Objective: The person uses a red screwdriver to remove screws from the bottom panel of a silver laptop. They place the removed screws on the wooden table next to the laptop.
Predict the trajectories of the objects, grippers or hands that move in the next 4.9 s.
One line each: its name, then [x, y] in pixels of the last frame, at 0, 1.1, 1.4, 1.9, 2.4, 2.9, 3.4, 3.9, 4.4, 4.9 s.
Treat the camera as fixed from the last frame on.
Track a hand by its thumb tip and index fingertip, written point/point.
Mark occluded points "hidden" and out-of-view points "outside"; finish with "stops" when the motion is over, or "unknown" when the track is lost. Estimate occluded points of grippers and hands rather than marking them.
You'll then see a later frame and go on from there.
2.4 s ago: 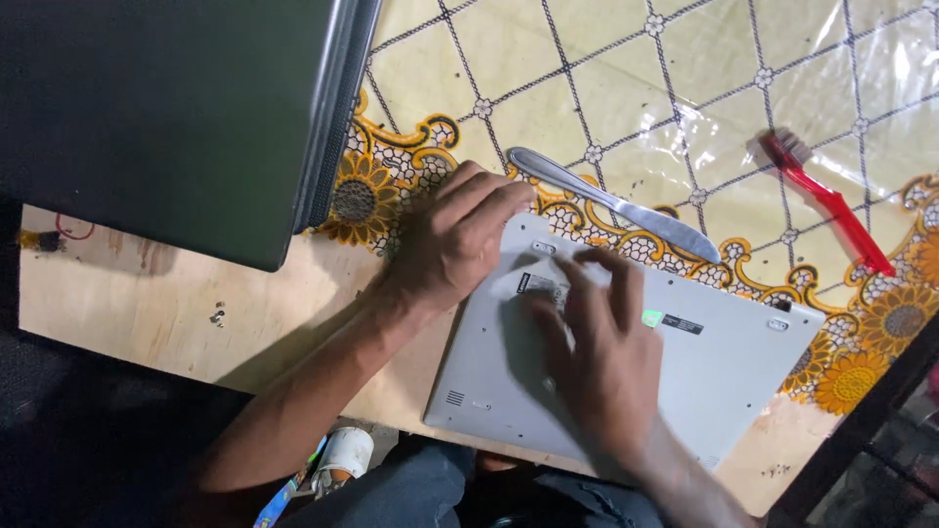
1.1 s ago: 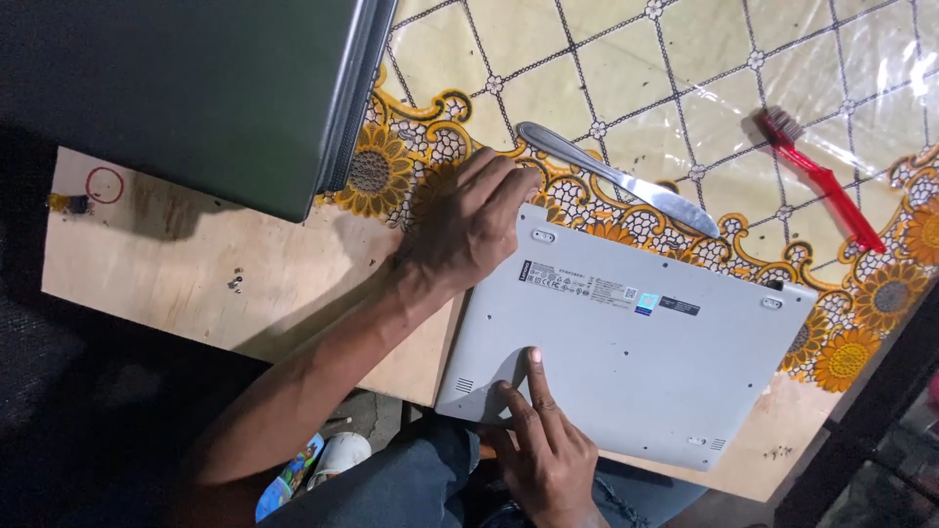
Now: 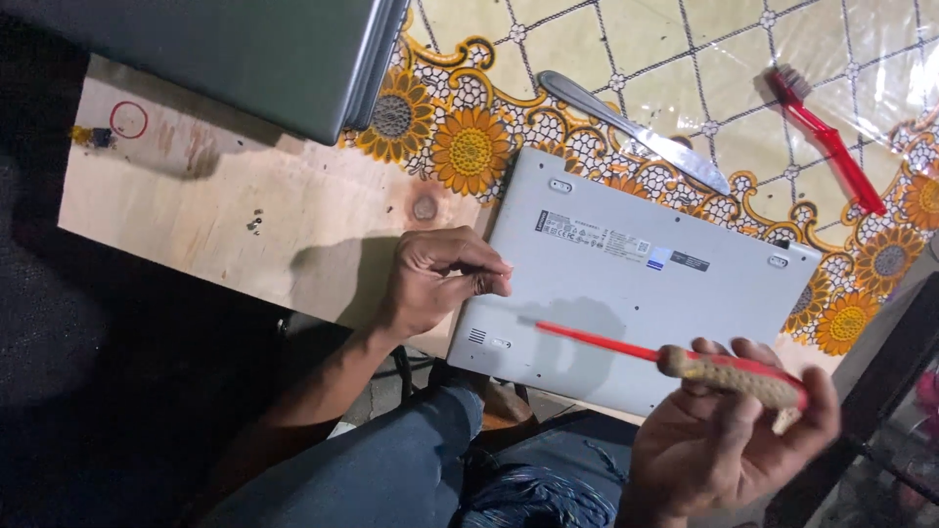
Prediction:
red screwdriver: [687, 364] [626, 375] [589, 404] [603, 369] [589, 345] [578, 340] [577, 331] [575, 322] [542, 338] [520, 318]
left hand: [510, 284]/[508, 271] [516, 303]/[503, 283] [507, 301]/[497, 293] [505, 289]/[501, 267] [503, 281]/[495, 263] [499, 280]/[496, 263] [501, 271]/[502, 263] stops
right hand: [753, 401]/[817, 381] [670, 420]/[753, 420] [666, 486]/[632, 411] [698, 430]/[648, 378] [617, 389]/[684, 382] [668, 395]/[603, 327] [624, 401]/[644, 330] [578, 348]/[660, 360] [537, 382]/[586, 417] [584, 391]/[582, 356]

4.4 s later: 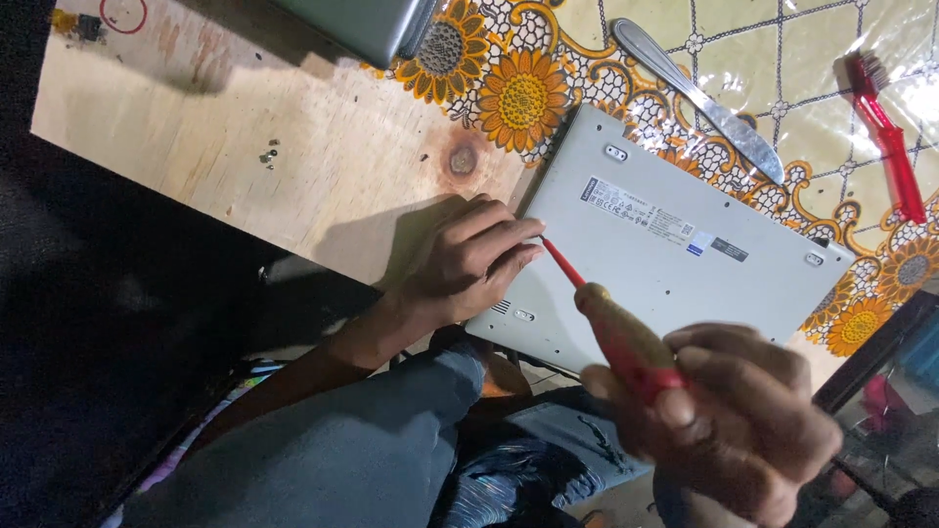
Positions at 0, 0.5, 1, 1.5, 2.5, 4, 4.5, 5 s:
red screwdriver: [607, 318] [585, 295] [600, 275] [630, 297] [608, 293] [614, 301] stops
right hand: [588, 363]/[666, 410] [653, 380]/[654, 342] [563, 299]/[644, 315] [667, 378]/[731, 370] [639, 330]/[681, 343] [627, 347]/[680, 355] [619, 364]/[673, 350] [598, 343]/[682, 363]

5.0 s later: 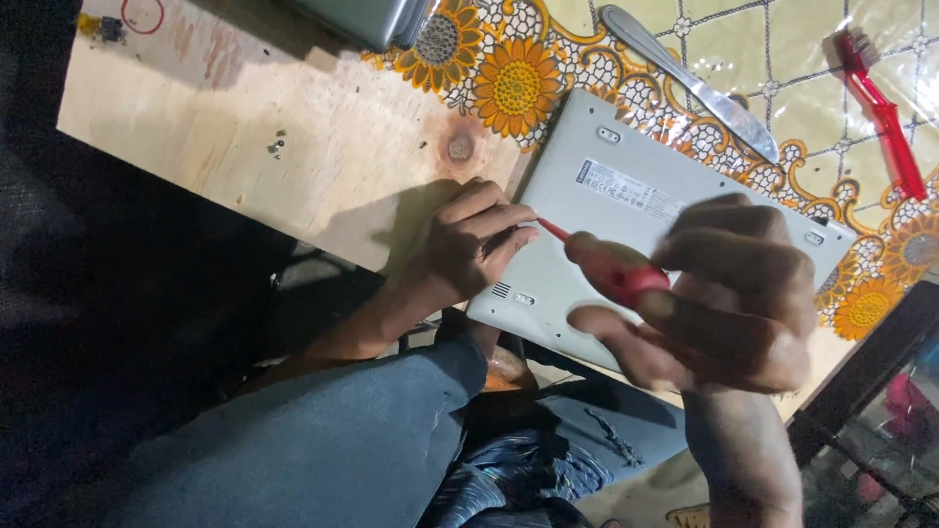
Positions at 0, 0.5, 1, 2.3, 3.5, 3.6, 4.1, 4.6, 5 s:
red screwdriver: [599, 261] [603, 263] [588, 262] [694, 327] outside outside [866, 13] [836, 22] [802, 25]
left hand: [537, 225]/[534, 212] [534, 221]/[534, 211] [538, 224]/[535, 212] [543, 244]/[530, 229] [589, 141]/[592, 133] [586, 120]/[592, 111] [601, 116]/[608, 99] [600, 110]/[606, 84] [599, 114]/[605, 86]
right hand: [585, 303]/[663, 314] [602, 317]/[672, 290] [594, 320]/[666, 318] [698, 350]/[815, 403] outside outside [840, 33]/outside [807, 61]/outside [785, 77]/outside

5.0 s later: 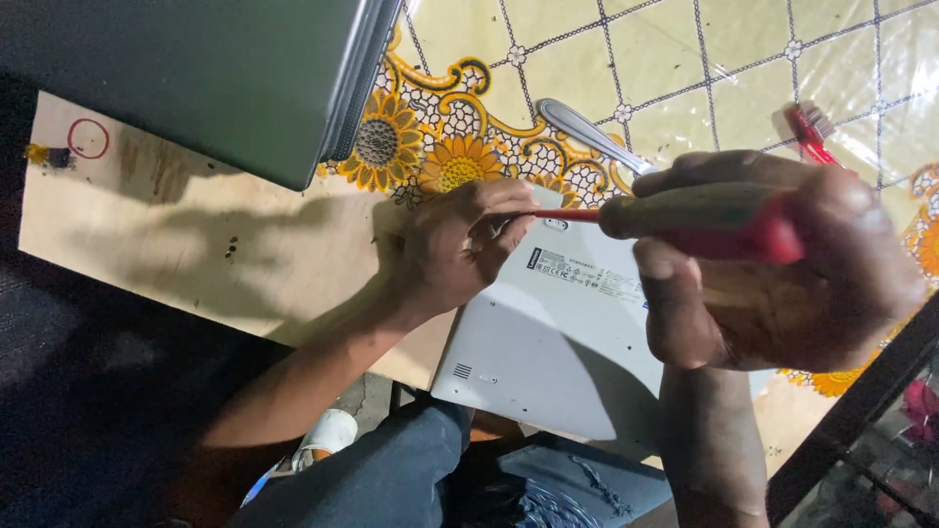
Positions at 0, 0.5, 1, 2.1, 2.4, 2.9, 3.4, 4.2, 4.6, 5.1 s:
red screwdriver: [660, 219] [651, 208] [650, 207] [660, 196] [660, 196] [727, 253] [665, 251] [639, 257] [651, 267] [649, 267]
left hand: [528, 218]/[529, 196] [517, 222]/[521, 196] [518, 223]/[524, 199] [528, 227]/[534, 181] [529, 220]/[528, 193] [525, 338]/[537, 182] [523, 349]/[532, 192] [523, 348]/[529, 207] [523, 275]/[528, 200] [527, 237]/[530, 196]
right hand: [670, 238]/[857, 199] [662, 217]/[635, 200] [662, 213]/[664, 200] [668, 221]/[810, 172] [668, 211]/[761, 188] [749, 258]/outside [688, 264]/[824, 256] [657, 275]/[778, 260] [672, 287]/[792, 281] [668, 283]/[787, 282]

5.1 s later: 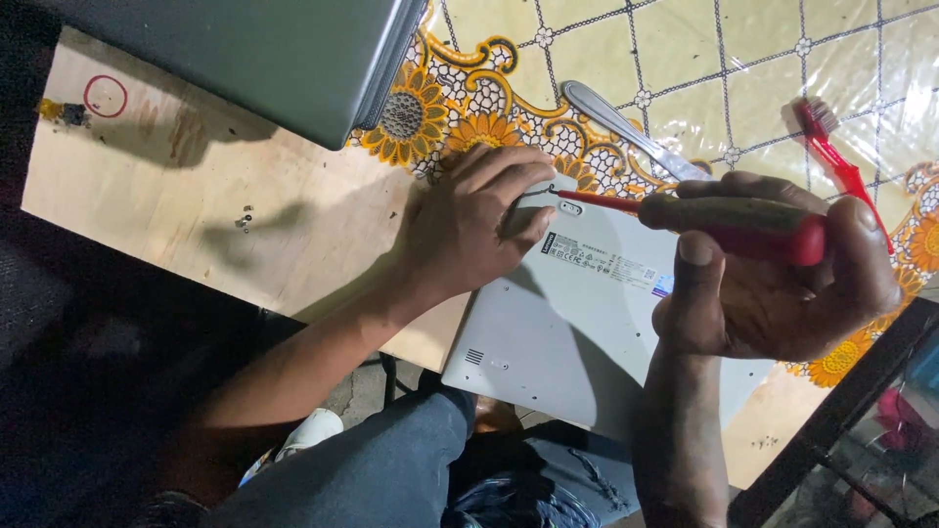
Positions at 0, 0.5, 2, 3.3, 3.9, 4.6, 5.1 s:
red screwdriver: [690, 219] [678, 224] [648, 218] [692, 244] [672, 244] [664, 260] [653, 267]
left hand: [548, 211]/[552, 172] [549, 197]/[556, 180] [546, 190]/[557, 184] [552, 196]/[561, 186] stops
right hand: [708, 234]/[830, 224] [704, 240]/[825, 240] [667, 238]/[735, 231] [710, 274]/[809, 300] [660, 259]/[782, 289] [684, 285]/[759, 324] [651, 297]/[733, 326]

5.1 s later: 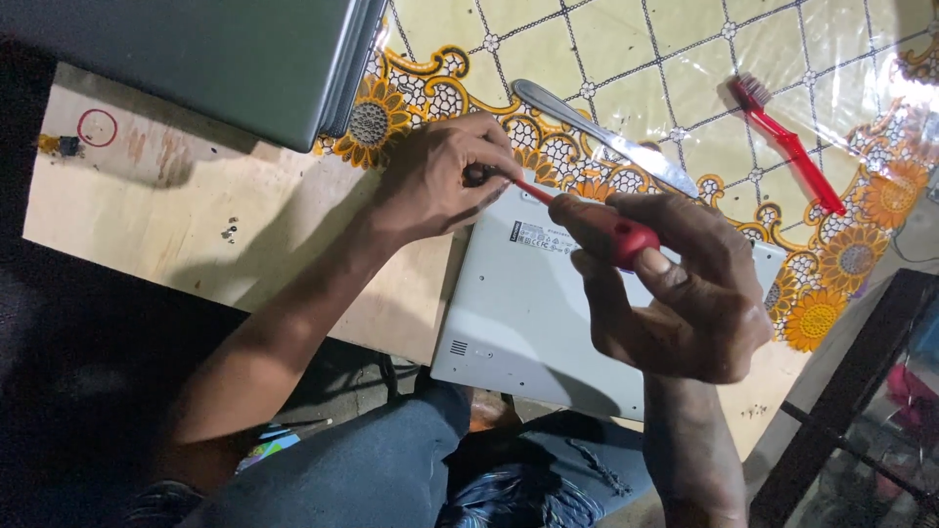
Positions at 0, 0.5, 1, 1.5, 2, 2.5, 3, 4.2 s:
red screwdriver: [581, 219] [582, 220] [568, 247] [576, 261] [551, 260] [562, 244] [556, 260] [526, 257]
right hand: [587, 249]/[648, 257] [572, 257]/[642, 251] [581, 275]/[634, 311] [565, 304]/[633, 322] [550, 318]/[586, 320] [561, 280]/[595, 296] [540, 305]/[617, 338] [526, 298]/[577, 328]

